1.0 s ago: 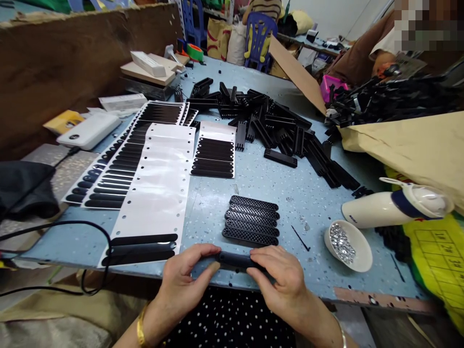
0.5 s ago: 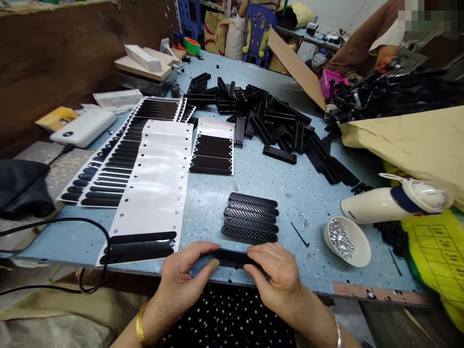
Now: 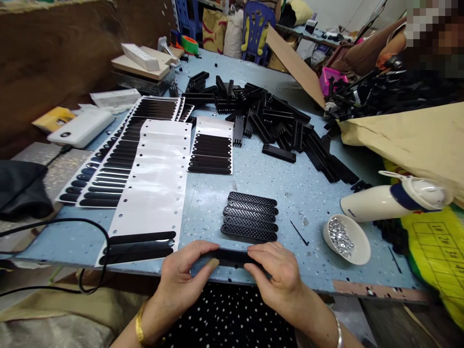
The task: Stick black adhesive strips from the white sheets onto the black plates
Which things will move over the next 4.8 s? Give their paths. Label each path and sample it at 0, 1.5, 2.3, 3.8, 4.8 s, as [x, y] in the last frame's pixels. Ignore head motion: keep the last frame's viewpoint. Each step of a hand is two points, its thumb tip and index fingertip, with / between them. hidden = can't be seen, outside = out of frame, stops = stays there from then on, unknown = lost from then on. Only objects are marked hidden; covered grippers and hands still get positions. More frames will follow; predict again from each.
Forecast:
black plate with black strip: [232, 258] [236, 257] [239, 257] [244, 255] [234, 256]
left hand: [213, 257]/[218, 248] [217, 258]/[227, 245] [218, 259]/[230, 250] [220, 255]/[225, 243] [218, 255]/[226, 247]
right hand: [250, 261]/[244, 259] [249, 261]/[243, 258] [257, 266]/[249, 252] [264, 261]/[266, 259] [249, 252]/[253, 263]

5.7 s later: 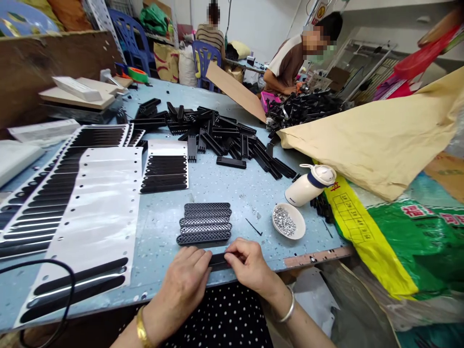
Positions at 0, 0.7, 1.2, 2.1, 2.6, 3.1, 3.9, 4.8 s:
black plate with black strip: [216, 261] [214, 261] [186, 272] [198, 270] stops
long white sheet with few strips: [98, 220] [98, 220] [98, 220] [99, 219] [101, 238] [101, 239] [91, 220] [91, 220]
black adhesive strip: [82, 275] [82, 275] [82, 275] [82, 275] [85, 312] [84, 316] [197, 230] [226, 265]
left hand: [208, 261]/[216, 257] [199, 270]/[214, 251] [162, 278]/[171, 269] outside outside outside/[61, 340] [5, 334]/outside [163, 274]/[162, 264]
right hand: [227, 254]/[225, 259] [213, 255]/[219, 256] [198, 259]/[206, 264] outside/[54, 321] outside [50, 332]/outside [171, 237]/[172, 233] [231, 271]/[227, 270]

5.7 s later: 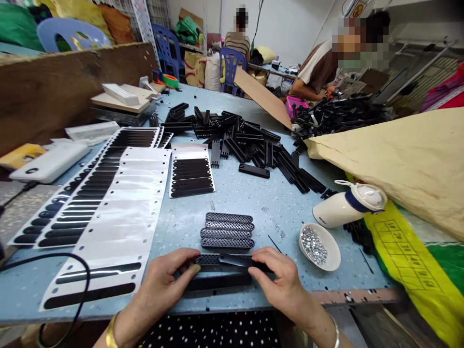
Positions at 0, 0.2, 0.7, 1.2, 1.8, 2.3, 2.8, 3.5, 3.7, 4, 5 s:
black adhesive strip: [243, 261] [228, 259] [215, 260] stops
right hand: [253, 266]/[249, 262] [247, 266]/[242, 259] [235, 263]/[229, 260] [234, 264]/[229, 263] [234, 263]/[228, 265] [235, 263]/[227, 263] [234, 263]/[227, 263] [232, 262]/[229, 262] [232, 263]/[229, 264] [233, 264]/[230, 262] [232, 264]/[231, 266]

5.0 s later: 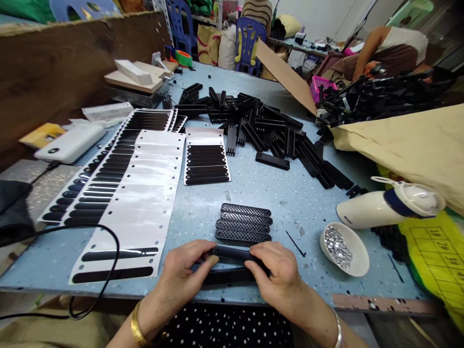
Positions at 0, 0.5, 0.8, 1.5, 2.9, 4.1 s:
left hand: [215, 254]/[218, 248] [214, 256]/[219, 243] [215, 255]/[218, 246] [220, 243]/[219, 254] [218, 246]/[219, 250] [215, 261]/[215, 252]
right hand: [250, 258]/[248, 260] [250, 258]/[247, 259] [249, 257]/[247, 256] [249, 257]/[245, 256] [261, 264]/[246, 249] [267, 268]/[258, 262]

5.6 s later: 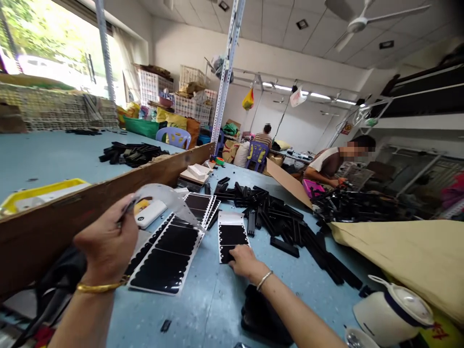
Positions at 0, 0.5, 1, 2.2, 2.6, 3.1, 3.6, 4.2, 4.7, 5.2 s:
long white sheet with few strips: [163, 198] [182, 244] stops
folded white sheet with many strips: [233, 238] [224, 242] [211, 316] outside [184, 336] outside outside outside [206, 338] [213, 311]
black adhesive strip: hidden hidden hidden hidden hidden [198, 344] [198, 344] outside [235, 323] [285, 342]
right hand: [230, 263]/[233, 259] [223, 269]/[225, 264] outside outside [235, 284]/[224, 273] [217, 326]/[207, 316] outside outside [243, 303]/[232, 316] [278, 343]/[273, 335]

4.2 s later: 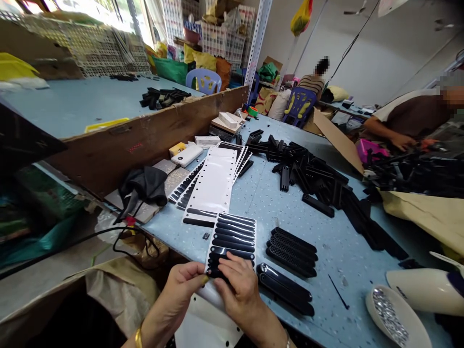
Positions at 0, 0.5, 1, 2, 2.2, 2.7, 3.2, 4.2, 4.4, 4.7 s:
black textured plate: [291, 265] [291, 265] [291, 265] [291, 265] [288, 253] [285, 259] stops
folded white sheet with many strips: [226, 266] [233, 250] [240, 234] stops
black adhesive strip: [220, 275] [261, 246] [307, 270] [325, 266] [313, 261] [311, 266] [292, 254] [288, 252] stops
right hand: [220, 280]/[216, 268] [271, 234]/[259, 241] [299, 269]/[295, 263] [327, 273]/[326, 267] [316, 266]/[313, 261] [317, 273]/[312, 266] [302, 264]/[297, 257] [300, 262]/[294, 257] stops

